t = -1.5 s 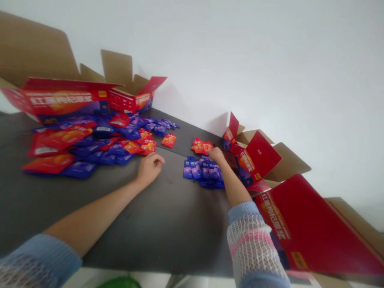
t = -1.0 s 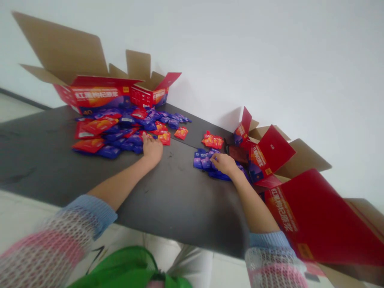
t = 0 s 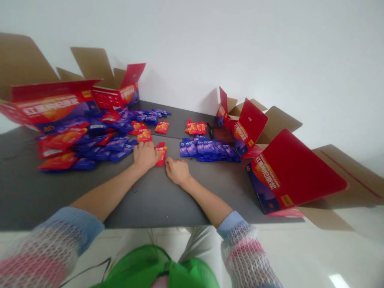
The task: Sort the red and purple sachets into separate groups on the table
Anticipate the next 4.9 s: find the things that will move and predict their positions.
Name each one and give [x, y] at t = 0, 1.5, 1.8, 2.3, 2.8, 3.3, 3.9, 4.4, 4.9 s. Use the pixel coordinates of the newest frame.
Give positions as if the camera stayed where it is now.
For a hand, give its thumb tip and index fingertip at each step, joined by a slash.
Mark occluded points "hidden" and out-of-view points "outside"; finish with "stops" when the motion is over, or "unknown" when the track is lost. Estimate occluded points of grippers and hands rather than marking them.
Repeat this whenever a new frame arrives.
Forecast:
red sachet: [160, 155] [165, 162] [165, 164] [167, 166] [167, 164] [167, 159] [167, 162] [196, 142] [199, 124]
left hand: [157, 149]/[152, 146] [169, 152]/[168, 154] [166, 148]/[166, 154] [167, 146]/[171, 157] unknown
right hand: [167, 164]/[167, 164] [168, 170]/[170, 173] [166, 172]/[174, 178] [164, 182]/[169, 179] [164, 177]/[173, 180] [159, 175]/[166, 176] [166, 163]/[169, 170] [193, 141]/[193, 148] [201, 123]/[200, 127]

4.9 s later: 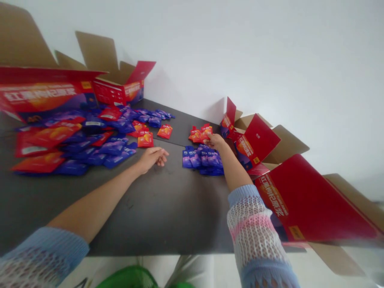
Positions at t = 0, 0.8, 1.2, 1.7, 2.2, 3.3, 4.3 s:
red sachet: [145, 139] [145, 139] [145, 139] [142, 135] hidden [191, 161] [194, 175]
left hand: [167, 151]/[167, 156] [151, 143]/[155, 147] [138, 140]/[140, 138] [148, 145]/[137, 139] unknown
right hand: [207, 133]/[205, 137] [207, 136]/[209, 141] [216, 150]/[216, 154] [217, 184]/[214, 182] [187, 178]/[185, 172] [181, 175]/[184, 165] [200, 168]/[195, 175]

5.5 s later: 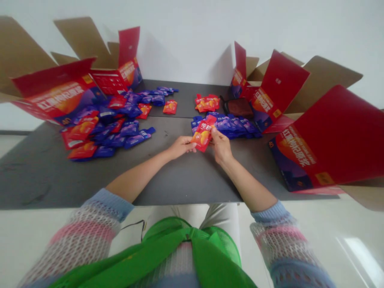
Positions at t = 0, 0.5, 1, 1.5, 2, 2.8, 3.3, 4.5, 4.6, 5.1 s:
red sachet: [203, 134] [194, 130] [202, 125] [215, 103] stops
red sachet: [170, 107] [170, 107] [170, 107] [170, 107] [170, 107] [170, 107] [170, 107] [173, 104] [171, 106] [197, 129]
left hand: [200, 144]/[198, 147] [200, 147]/[197, 149] [195, 137]/[186, 150] [188, 128]/[193, 141] [187, 125]/[193, 139] [184, 124]/[190, 136] [154, 133]/[146, 129] [173, 109]/[165, 107] [171, 111]/[166, 110] [197, 139]/[192, 138]

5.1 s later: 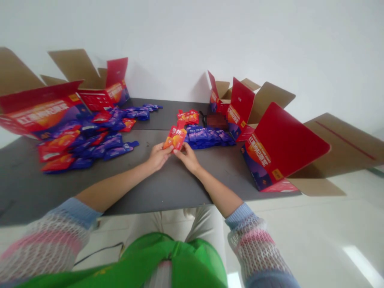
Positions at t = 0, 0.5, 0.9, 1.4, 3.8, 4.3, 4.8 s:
red sachet: [175, 139] [181, 148] [184, 153] [186, 152] hidden [200, 119] [199, 119]
left hand: [174, 148]/[170, 148] [181, 161]/[182, 155] [184, 163]/[186, 164] [185, 162]/[184, 165] [172, 153]/[177, 154] stops
right hand: [174, 150]/[177, 145] [177, 148]/[181, 150] [182, 145]/[184, 147] [188, 140]/[193, 152] unknown

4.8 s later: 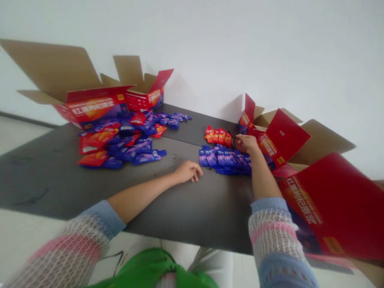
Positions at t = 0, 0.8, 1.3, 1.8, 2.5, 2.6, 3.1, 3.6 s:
red sachet: [159, 130] [159, 130] [161, 135] [169, 144] [210, 176] [210, 175] [210, 174] [204, 176]
left hand: [195, 172]/[202, 175] [159, 143]/[154, 134] [166, 147]/[158, 140] [168, 151]/[162, 147] [206, 191]/[204, 195] [205, 192]/[205, 199] [207, 191]/[205, 190] [206, 192]/[205, 192]
right hand: [238, 135]/[236, 140] [223, 167]/[220, 165] [219, 171]/[215, 169] [197, 184]/[194, 184] [203, 183]/[202, 184] [205, 184]/[204, 186] [203, 189]/[204, 182] [201, 184]/[201, 184]

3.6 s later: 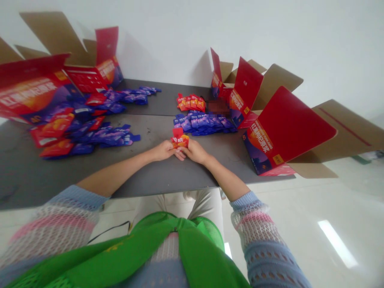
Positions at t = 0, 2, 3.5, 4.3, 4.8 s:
red sachet: [179, 140] [200, 107] stops
purple sachet: [119, 130] [119, 130] [119, 130] [123, 126] [127, 123]
left hand: [183, 152]/[184, 154] [183, 140]/[190, 140] [183, 152]/[188, 152] unknown
right hand: [178, 147]/[179, 148] [207, 106]/[205, 105] [212, 100]/[212, 105] [208, 123]/[207, 122] [190, 140]/[187, 141]

